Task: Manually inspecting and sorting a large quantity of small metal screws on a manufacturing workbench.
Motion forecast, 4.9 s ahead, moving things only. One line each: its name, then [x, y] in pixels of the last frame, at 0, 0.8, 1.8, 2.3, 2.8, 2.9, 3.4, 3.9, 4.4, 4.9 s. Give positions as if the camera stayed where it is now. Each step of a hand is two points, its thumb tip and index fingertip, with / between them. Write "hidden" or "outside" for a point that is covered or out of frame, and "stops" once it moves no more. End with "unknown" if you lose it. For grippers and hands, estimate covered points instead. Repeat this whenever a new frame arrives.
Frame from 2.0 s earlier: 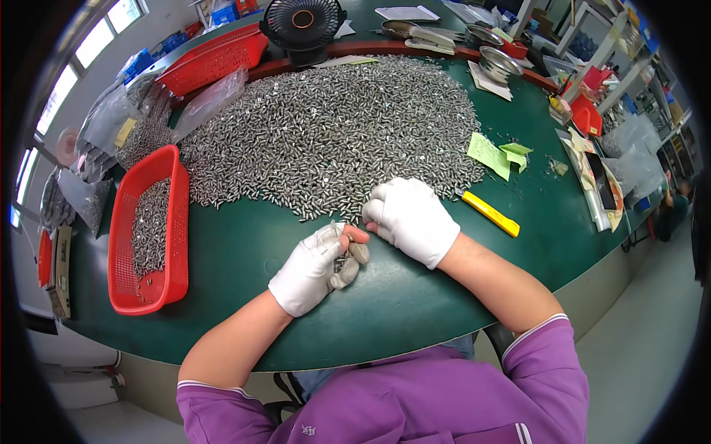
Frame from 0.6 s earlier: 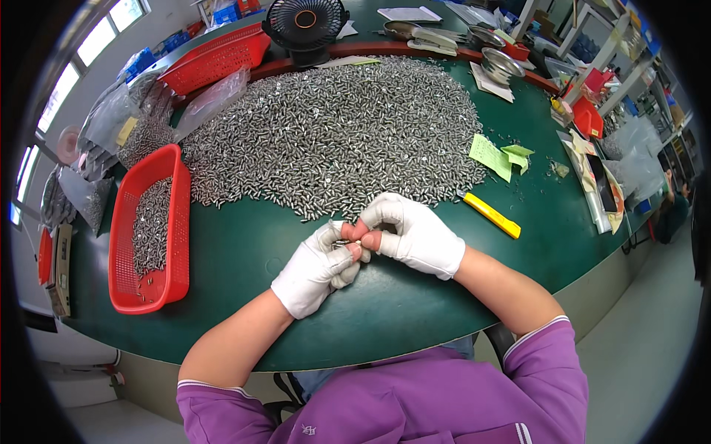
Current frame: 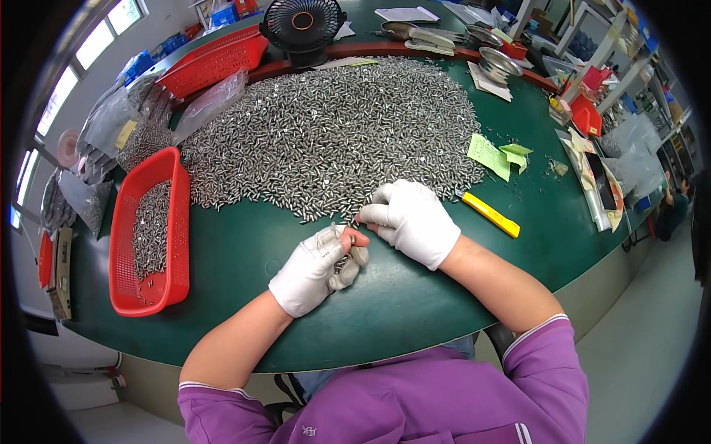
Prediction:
folded green paper slip: [515, 154] [515, 154] [515, 154] [515, 154] [515, 154] [515, 154] [514, 155] [486, 102] stops
flat green paper note with writing: [489, 155] [489, 155] [489, 155] [489, 155] [489, 155] [489, 155] [489, 155] [489, 155] [495, 129] [512, 118]
handful of small metal screws: [341, 262] [328, 254] [333, 266] [334, 267] [330, 264] [329, 266] [330, 265] [333, 266] [334, 265] [326, 254]
left hand: [348, 236]/[361, 242] [327, 226]/[336, 231] [344, 240]/[352, 246] [343, 237]/[353, 247] [336, 239]/[345, 246] [338, 239]/[345, 246] [343, 238]/[348, 245] [345, 239]/[349, 245] [347, 237]/[352, 245] [329, 230]/[339, 235]
right hand: [372, 225]/[368, 217] [369, 220]/[369, 213] [371, 225]/[367, 220] [375, 218]/[371, 210] [438, 153]/[439, 151] [508, 124]/[509, 122] [510, 163]/[515, 151] [499, 135]/[507, 110] [509, 133]/[508, 133] [368, 234]/[367, 229]

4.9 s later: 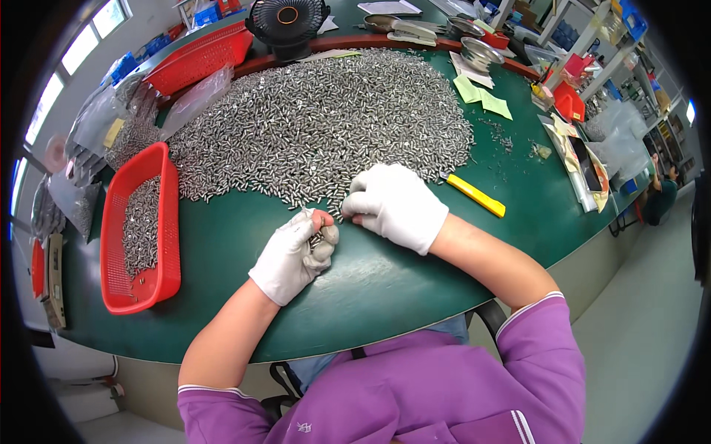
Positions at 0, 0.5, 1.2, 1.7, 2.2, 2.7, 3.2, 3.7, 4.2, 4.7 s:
handful of small metal screws: [315, 240] [324, 246] [322, 248] [321, 254] [324, 250] [321, 249] [323, 249] [323, 239] stops
left hand: [318, 215]/[328, 221] [335, 230]/[341, 226] [326, 222]/[339, 230] [335, 228]/[339, 232] [325, 223]/[336, 237] [334, 228]/[338, 232] [325, 221]/[335, 236] [333, 229]/[338, 229] [321, 217]/[336, 232] [320, 216]/[338, 227]
right hand: [355, 219]/[354, 214] [349, 220]/[348, 211] [368, 198]/[365, 191] [355, 220]/[356, 211] [350, 227]/[348, 218] [345, 236]/[342, 223] [349, 225]/[346, 217] [344, 232]/[342, 221] [368, 201]/[363, 193] [376, 207]/[376, 203]

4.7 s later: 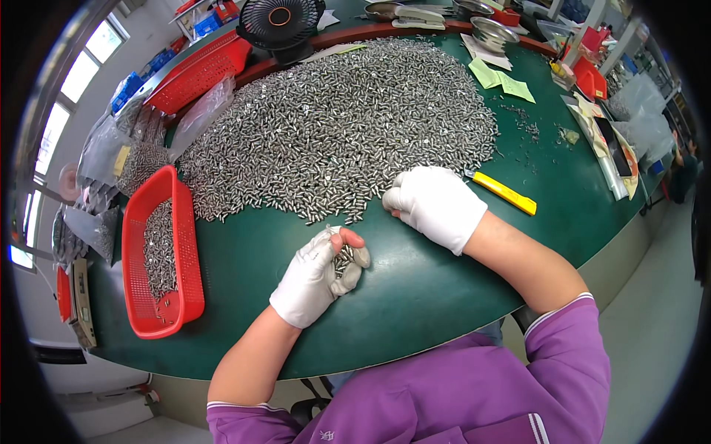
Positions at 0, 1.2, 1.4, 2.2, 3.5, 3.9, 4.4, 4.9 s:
left hand: [337, 232]/[358, 240] [344, 232]/[359, 238] [350, 242]/[358, 240] [341, 234]/[359, 238] [334, 231]/[348, 239] [341, 235]/[352, 238] stops
right hand: [399, 212]/[399, 207] [369, 228]/[371, 217] [364, 246]/[365, 231] [385, 216]/[387, 213] [372, 219]/[369, 210] [375, 220]/[380, 210] [369, 224]/[367, 212] [378, 211]/[373, 201]

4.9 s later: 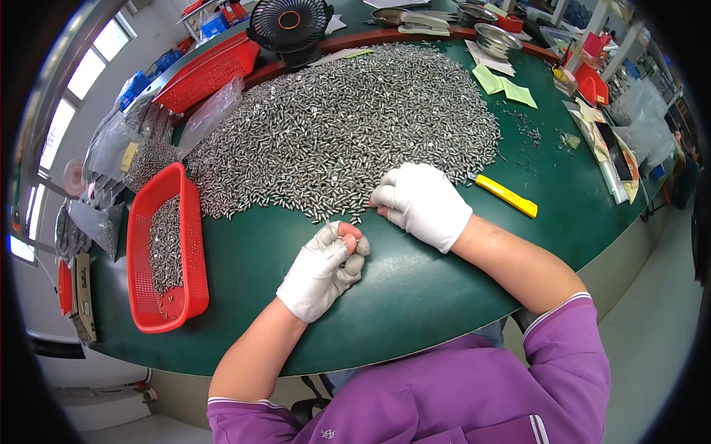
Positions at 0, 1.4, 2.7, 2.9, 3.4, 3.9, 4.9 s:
right hand: [383, 212]/[378, 202] [392, 199]/[383, 194] [399, 185]/[397, 181] [406, 189]/[406, 186] [386, 199]/[387, 194] [378, 204]/[376, 198] [379, 207]/[376, 203]

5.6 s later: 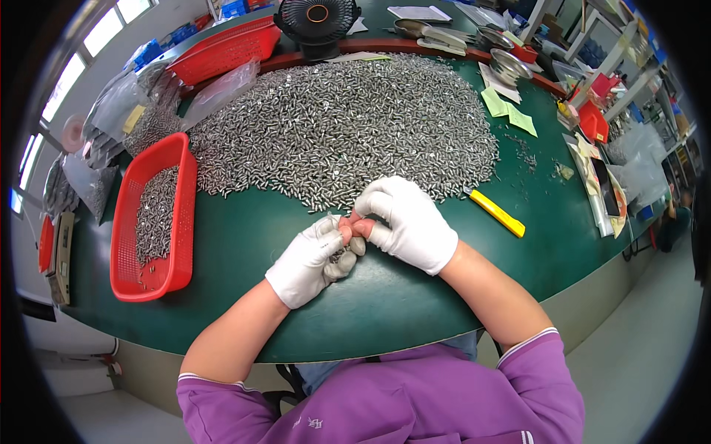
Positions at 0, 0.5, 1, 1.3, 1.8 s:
left hand: [345, 225]/[356, 232] [336, 218]/[354, 228] [346, 228]/[351, 224] [341, 226]/[349, 227] [331, 216]/[350, 222]
right hand: [357, 227]/[362, 219] [368, 210]/[369, 204] [360, 223]/[360, 215] [365, 214]/[362, 206] [366, 214]/[368, 206]

